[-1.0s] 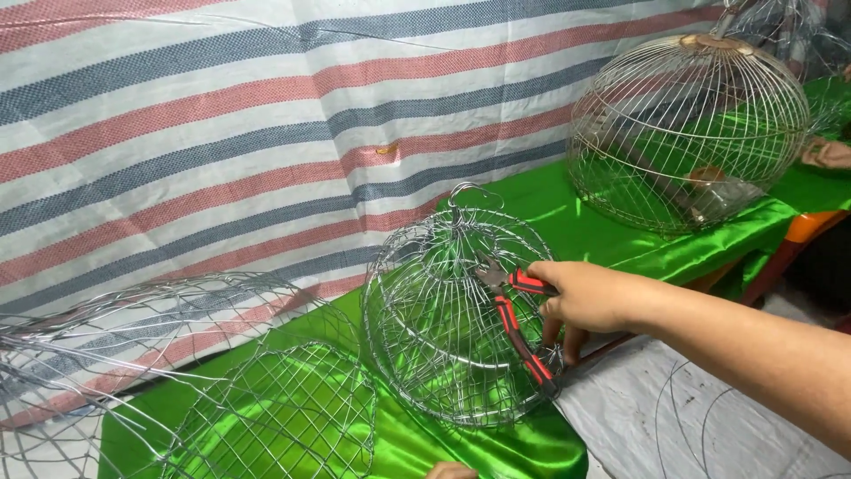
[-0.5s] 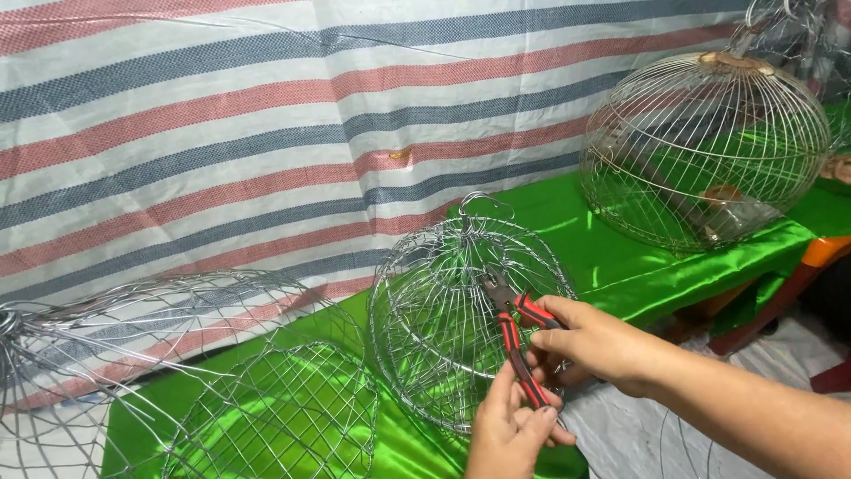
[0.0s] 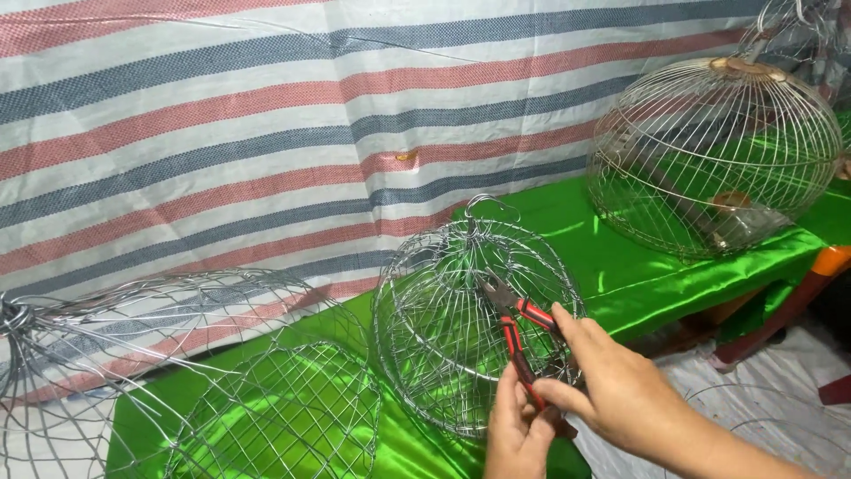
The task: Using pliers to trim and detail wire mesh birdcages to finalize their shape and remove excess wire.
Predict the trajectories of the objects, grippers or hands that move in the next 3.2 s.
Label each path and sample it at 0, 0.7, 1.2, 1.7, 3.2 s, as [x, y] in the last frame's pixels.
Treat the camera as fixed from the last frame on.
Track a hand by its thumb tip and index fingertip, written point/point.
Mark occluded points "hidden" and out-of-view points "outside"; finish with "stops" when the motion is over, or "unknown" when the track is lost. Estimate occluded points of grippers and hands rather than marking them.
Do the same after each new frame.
red and black pliers: [520, 326] [517, 345] [525, 337] [570, 249] [584, 243]
left hand: [554, 407]/[522, 357] [542, 415]/[533, 355] [555, 410]/[511, 327] [507, 332]/[457, 280] [498, 338]/[455, 288]
right hand: [539, 387]/[556, 306] [525, 396]/[523, 340] [485, 351]/[515, 314] [545, 248]/[572, 226] [571, 219]/[582, 227]

